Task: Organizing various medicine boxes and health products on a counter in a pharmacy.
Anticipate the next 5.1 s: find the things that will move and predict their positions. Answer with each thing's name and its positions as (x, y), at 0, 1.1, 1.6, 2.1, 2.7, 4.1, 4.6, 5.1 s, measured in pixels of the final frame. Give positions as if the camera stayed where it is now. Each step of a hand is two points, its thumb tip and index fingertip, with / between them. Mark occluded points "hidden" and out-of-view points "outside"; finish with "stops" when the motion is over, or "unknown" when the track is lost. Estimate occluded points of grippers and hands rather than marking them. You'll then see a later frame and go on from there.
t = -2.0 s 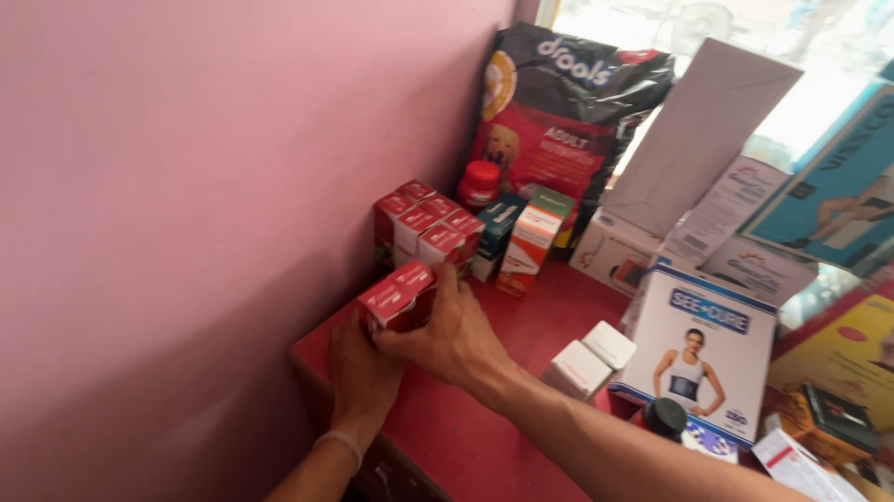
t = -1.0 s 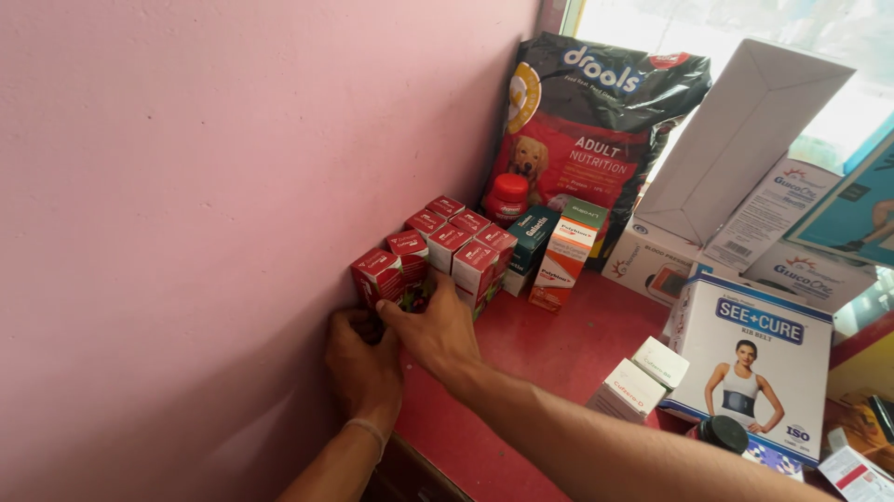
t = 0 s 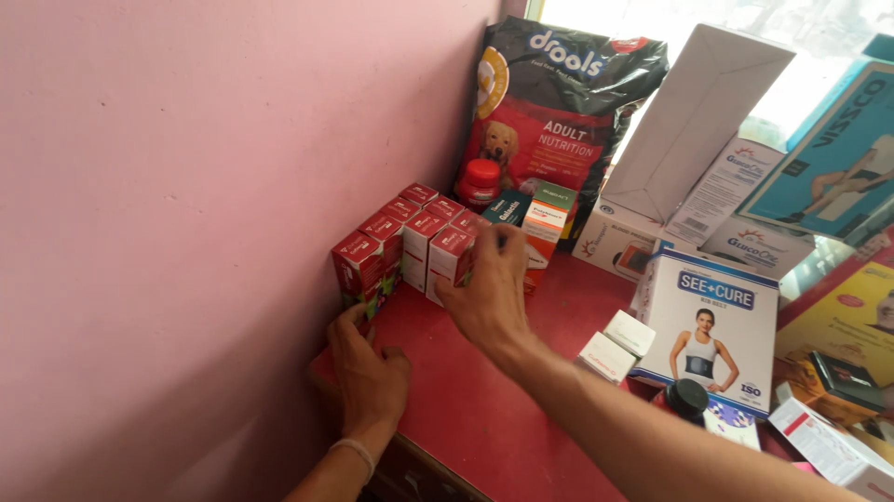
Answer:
red and white medicine box: (469, 226) (419, 196) stops
red and white medicine box: (448, 261) (448, 261) (456, 261) (469, 273) (407, 274) (415, 257) stops
pair of white medicine boxes: (615, 349) (615, 349) (615, 349) (615, 349) (615, 349) (550, 367) (499, 354) (385, 305)
left hand: (388, 345)/(363, 305) (377, 397)/(332, 336) (387, 410)/(337, 343) (395, 409)/(346, 338) (391, 405)/(341, 343) (569, 433)/(530, 355) (498, 408)/(462, 374) (403, 347)/(345, 343)
right hand: (447, 278)/(477, 220) (429, 288)/(458, 237) (466, 289)/(474, 253) (459, 274)/(498, 243) (400, 286)/(440, 248) (551, 411)/(553, 321) (517, 391)/(512, 346) (408, 331)/(436, 310)

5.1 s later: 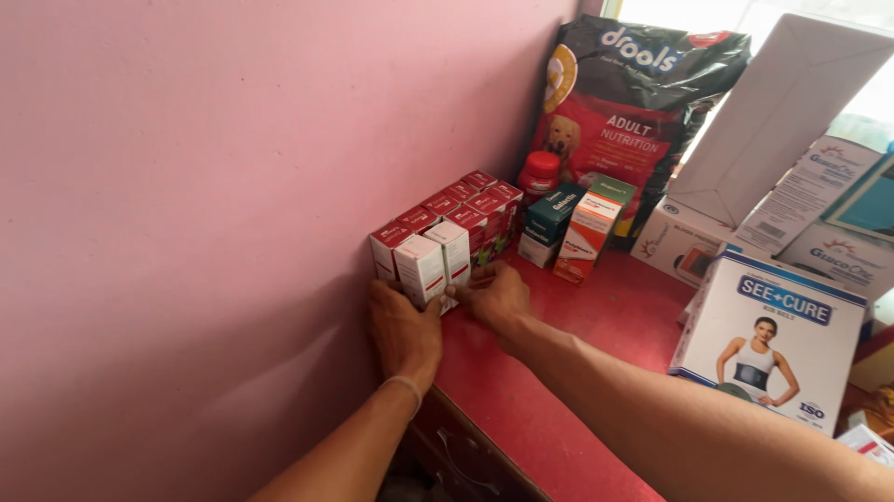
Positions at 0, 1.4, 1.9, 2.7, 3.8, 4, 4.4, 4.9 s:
orange and green medicine boxes: (591, 229) (586, 262) (516, 244) (521, 244) (504, 243) stops
dark teal Galactin box: (549, 223) (549, 223) (549, 223) (549, 223) (568, 220) (567, 222) (559, 221) (559, 221)
left hand: (441, 298)/(394, 288) (532, 333)/(509, 337) (532, 324)/(502, 302) (516, 337)/(512, 290) (533, 338)/(503, 282) (531, 337)/(503, 284) (521, 334)/(499, 285) (518, 342)/(507, 319)
right hand: (448, 289)/(476, 277) (582, 261)/(619, 211) (504, 263)/(548, 202) (528, 290)/(541, 273) (551, 273)/(557, 241) (549, 273)/(568, 240) (582, 275)/(613, 237) (759, 336)/(852, 294)

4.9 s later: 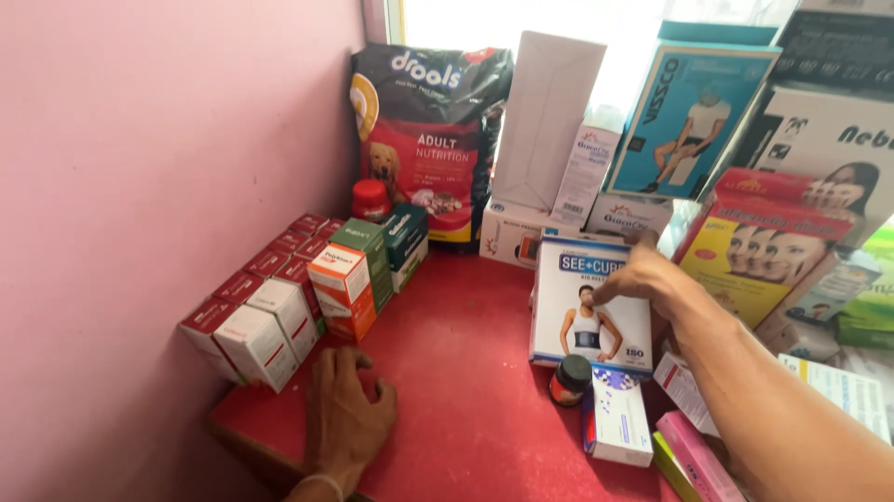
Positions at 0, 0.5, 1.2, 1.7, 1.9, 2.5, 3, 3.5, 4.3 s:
See+Cure rib belt box: (592, 304) (550, 244) (501, 253) (455, 228) (450, 222) (457, 216) stops
small flat white box: hidden hidden hidden (515, 278) (515, 278) (515, 278) (543, 280) (569, 261) (463, 356)
left hand: (382, 381)/(364, 362) (377, 379)/(360, 355) (377, 374)/(365, 361) (370, 368)/(358, 360) (373, 372)/(362, 359) (376, 371)/(366, 357) (372, 369)/(363, 361) (375, 369)/(365, 360) (444, 328)/(478, 350)
right hand: (588, 297)/(640, 241) (581, 237)/(612, 187) (531, 259)/(548, 214) (489, 225)/(497, 187) (482, 222)/(492, 184) (472, 243)/(497, 164) (533, 297)/(565, 296) (591, 248)/(568, 256) (471, 392)/(462, 329)

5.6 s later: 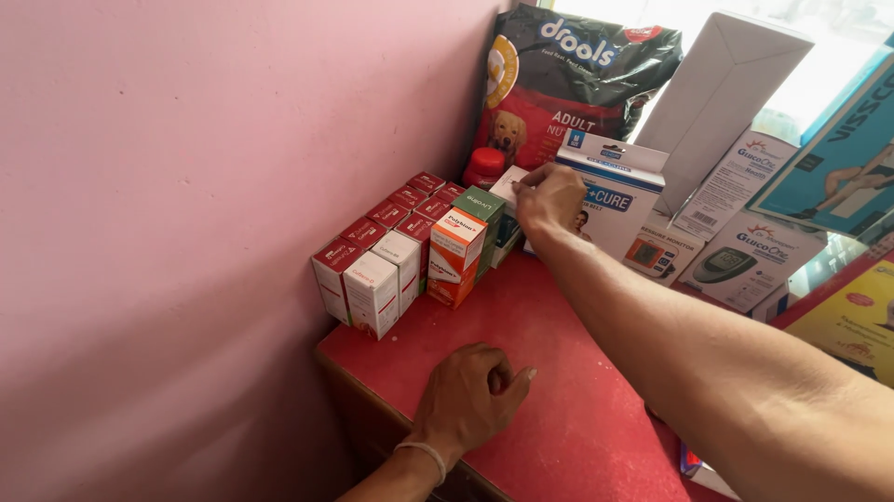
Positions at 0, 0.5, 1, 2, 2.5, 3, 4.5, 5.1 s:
small dark jar with black lid: (676, 391) (676, 391) (633, 408) (641, 426) (638, 438) stops
white medicine box with rainbow stripe: outside outside outside outside (828, 441) (714, 417) (555, 375) (630, 385)
white box with yellow and blue logo: outside outside outside outside outside outside (432, 190) (432, 190)
left hand: (530, 377)/(499, 392) (527, 371)/(500, 384) (627, 459)/(609, 366) (667, 477)/(643, 382) (750, 420)/(711, 386) (640, 392)/(616, 367) (525, 348)/(522, 332) (586, 400)/(523, 265)
right hand: (511, 184)/(524, 188) (621, 330)/(626, 306) (635, 408)/(651, 371) outside (825, 363)/(835, 348) outside (568, 312)/(562, 266) (595, 350)/(561, 342)

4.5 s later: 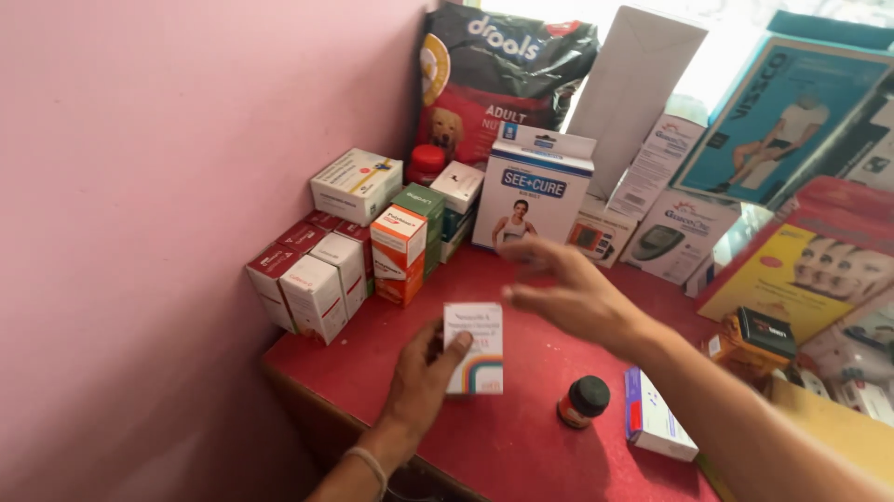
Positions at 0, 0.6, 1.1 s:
white medicine box with rainbow stripe: (474, 349) (507, 335) (336, 228)
left hand: (468, 334)/(467, 319) (521, 375)/(456, 252) (360, 241)/(278, 195)
right hand: (505, 295)/(498, 251) (529, 327)/(501, 324) (467, 292)/(441, 304)

